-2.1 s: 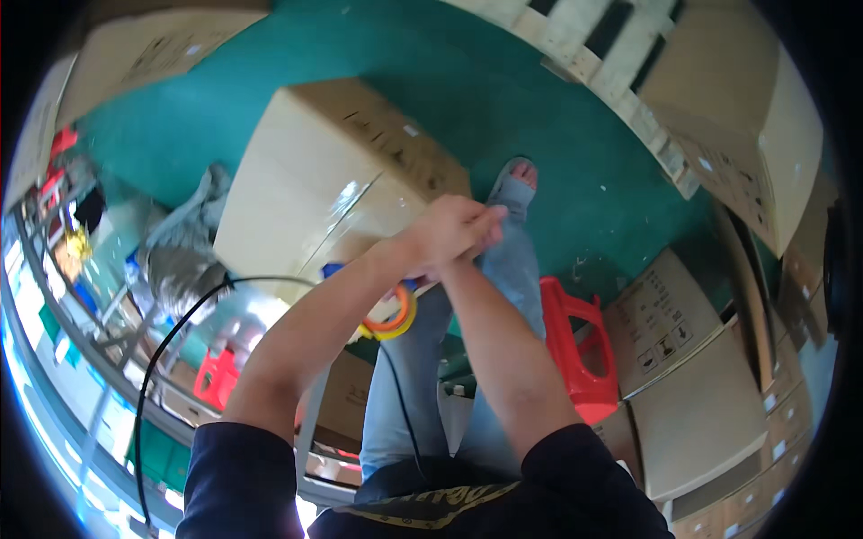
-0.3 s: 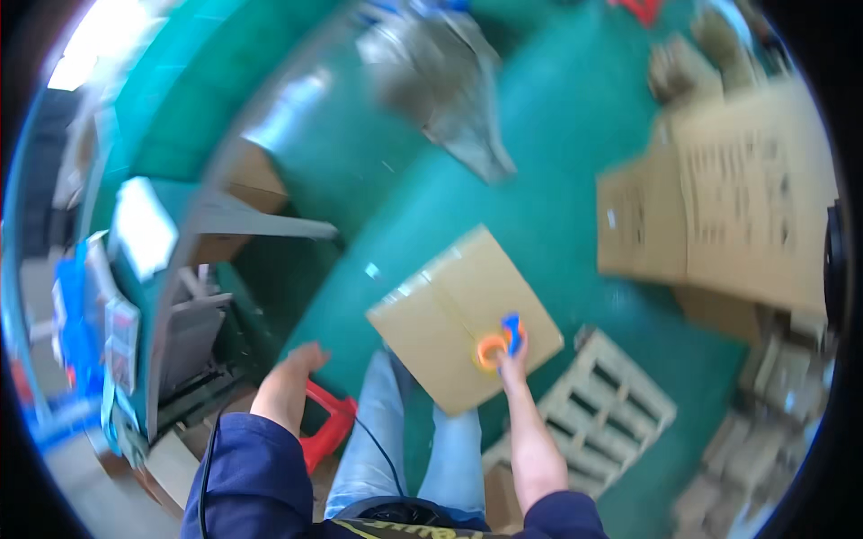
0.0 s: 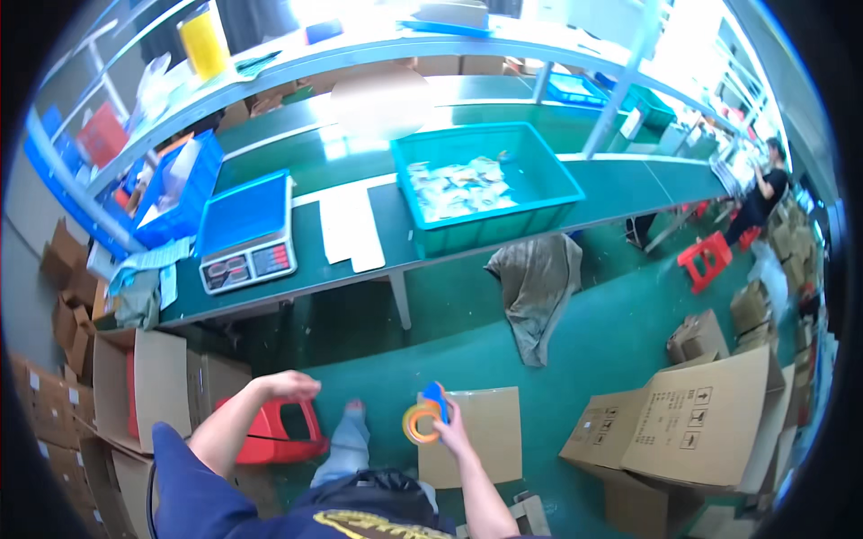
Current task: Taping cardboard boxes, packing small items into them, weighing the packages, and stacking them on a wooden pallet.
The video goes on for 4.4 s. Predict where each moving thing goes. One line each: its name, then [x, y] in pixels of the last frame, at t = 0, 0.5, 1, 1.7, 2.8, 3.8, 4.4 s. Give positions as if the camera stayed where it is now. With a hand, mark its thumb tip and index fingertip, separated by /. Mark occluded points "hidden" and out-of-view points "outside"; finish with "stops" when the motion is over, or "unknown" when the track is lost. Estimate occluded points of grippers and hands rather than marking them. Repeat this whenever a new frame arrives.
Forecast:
blue and orange tape dispenser: [426, 415] [336, 336] [338, 117] hidden hidden hidden hidden
taped cardboard box: [475, 437] [475, 437] [475, 437] [475, 437] [469, 428] [453, 449] [448, 451]
left hand: [320, 381]/[318, 392] [359, 409]/[371, 394] [263, 381]/[271, 366] [303, 304]/[299, 301] [424, 403]/[424, 390] [508, 392]/[500, 384] [516, 402]/[503, 403]
right hand: [434, 424]/[446, 401] [340, 345]/[363, 309] [339, 112]/[358, 98] [388, 329]/[392, 324] [447, 480]/[443, 500] [429, 507]/[424, 506] [422, 517]/[421, 507]

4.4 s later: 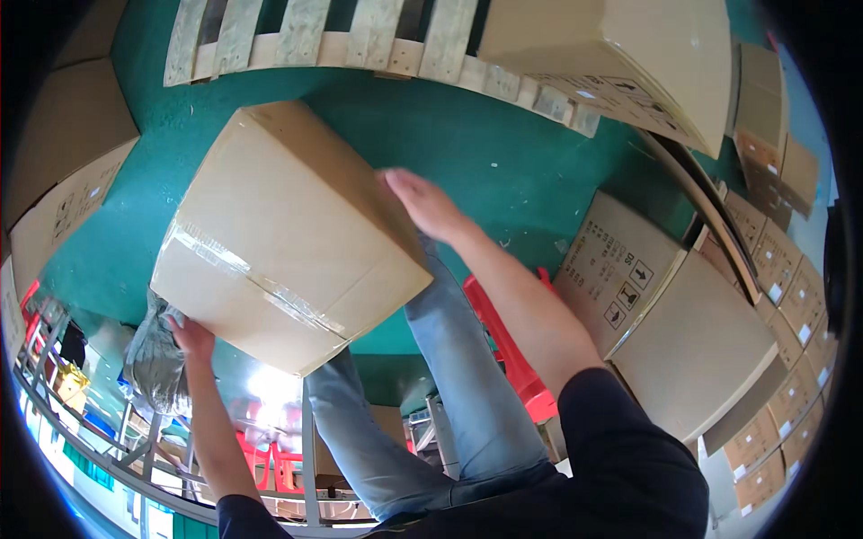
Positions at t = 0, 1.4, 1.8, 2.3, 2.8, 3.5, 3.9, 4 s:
taped cardboard box: [290, 236] outside outside outside outside outside outside outside

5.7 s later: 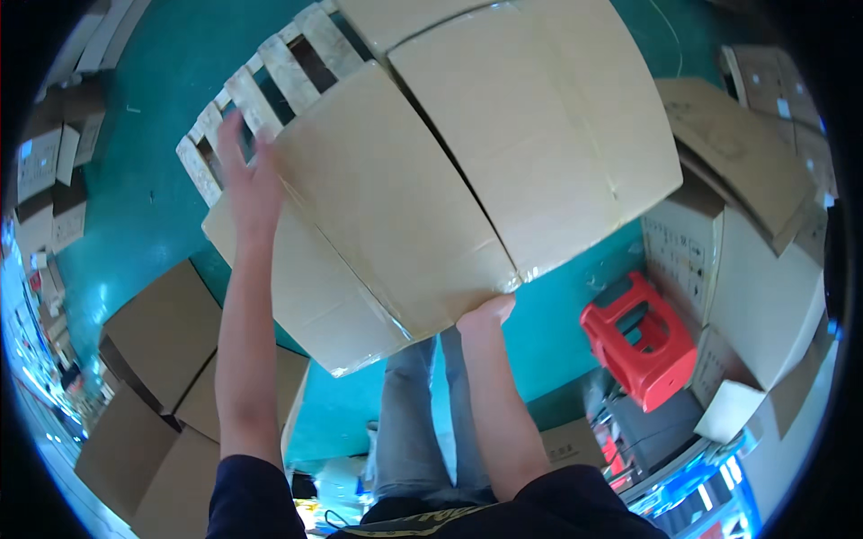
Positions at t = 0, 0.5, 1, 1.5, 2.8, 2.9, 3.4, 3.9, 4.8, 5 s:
taped cardboard box: [367, 222] [361, 214] [352, 216] [343, 223] [348, 223] [352, 227] [358, 216] [358, 216] [356, 215] [364, 223]
left hand: [255, 136]/[235, 116] [209, 216]/[215, 214] [209, 206]/[209, 210] [219, 210]/[209, 219] [223, 201]/[216, 208] [222, 222]/[215, 225] [306, 383]/[311, 362] [314, 351]/[304, 346] [313, 350]/[303, 350] [473, 420]/[462, 401]
right hand: [508, 279]/[492, 262] [514, 281]/[495, 263] [504, 272]/[489, 250] [331, 154]/[314, 117] [306, 89]/[327, 85] [315, 91]/[335, 87] [387, 132]/[372, 89] [674, 170]/[690, 149] [640, 157]/[657, 152] [642, 191]/[649, 168]

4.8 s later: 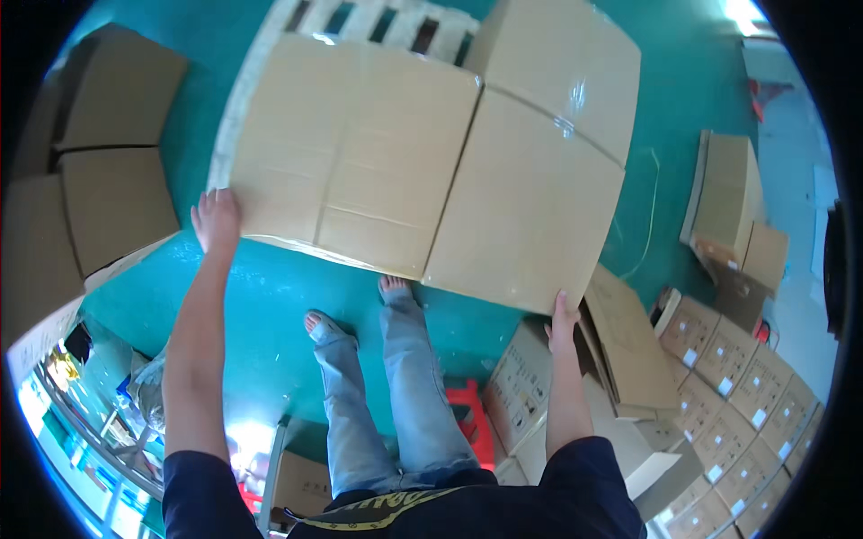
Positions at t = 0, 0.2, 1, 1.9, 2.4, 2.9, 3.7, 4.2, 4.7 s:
left hand: [231, 202]/[222, 197] [317, 355]/[319, 332] unknown
right hand: [556, 294]/[569, 303] [545, 307]/[560, 297] outside/[323, 527] [276, 535]/[274, 520] [273, 516]/[277, 506] outside outside outside outside/[306, 538]

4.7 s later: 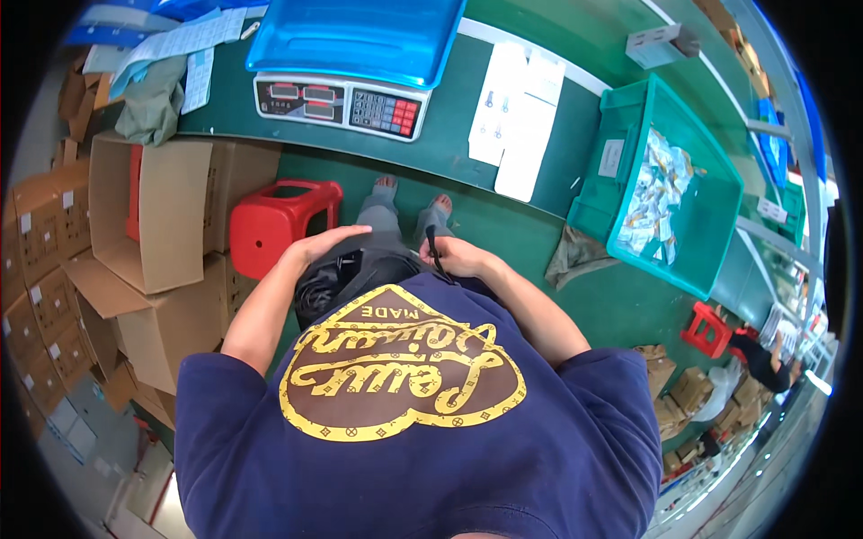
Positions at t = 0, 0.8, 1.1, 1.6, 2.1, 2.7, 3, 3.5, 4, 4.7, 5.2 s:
small white product box: [661, 46] [661, 46] [661, 46] [661, 46] [621, 24] [521, 46] [346, 151] [304, 178] [309, 178] [293, 173] outside
small plastic parts packet: hidden hidden hidden [645, 182] [681, 186] [544, 31] hidden hidden hidden hidden hidden
left hand: [369, 227]/[376, 245] [339, 175]/[343, 181] [346, 165]/[353, 168] [589, 51]/[592, 14] [601, 49]/[603, 6] [492, 111]/outside [331, 178]/[369, 86] [320, 170]/[338, 83] [324, 184]/[345, 74] [299, 145]/[315, 95] outside
right hand: [427, 258]/[425, 257] [409, 334]/[406, 320] [406, 332]/[412, 319] [637, 179]/[649, 181] [665, 178]/[681, 178] [486, 90]/[576, 47] [342, 184]/[411, 96] [344, 153]/[354, 127] [351, 145]/[349, 109] [315, 130]/[337, 97] outside

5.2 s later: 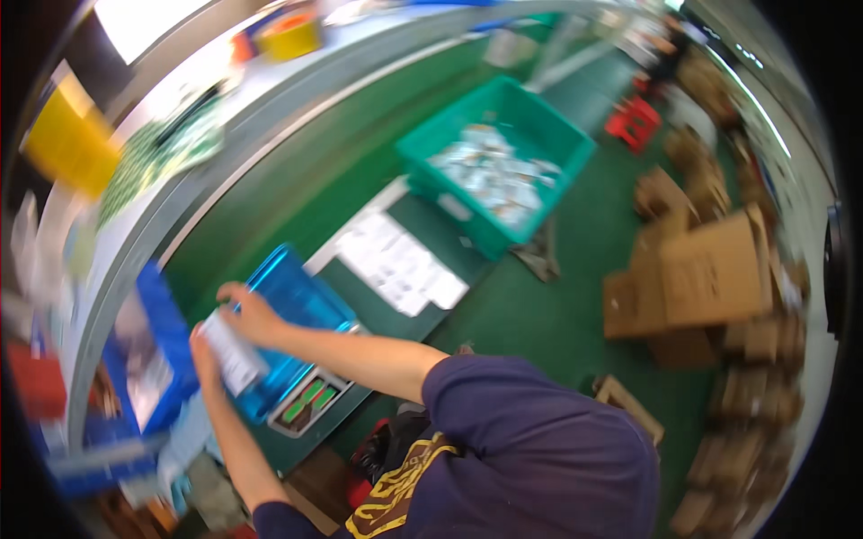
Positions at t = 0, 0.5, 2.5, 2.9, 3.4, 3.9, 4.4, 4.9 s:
open empty cardboard box: [712, 269] [712, 269] [520, 318] [509, 310] stops
blue-backed strip of number labels: [186, 438] [186, 438] [186, 438] [186, 438] [195, 440] [192, 456] [203, 446] [179, 482]
left hand: [204, 326]/[206, 315] [442, 276]/[438, 266] [405, 457]/[400, 448] [224, 473]/[227, 473] [172, 485]/[181, 483] [215, 454]/[199, 459] [195, 485]/[197, 460] [178, 494]/[176, 483]
right hand: [236, 304]/[236, 293] [701, 322]/[702, 321] [515, 384]/[516, 374] [473, 360]/[473, 359] [338, 411]/[333, 406] [198, 487]/[148, 461] [221, 452]/[178, 440] [191, 452]/[165, 443]

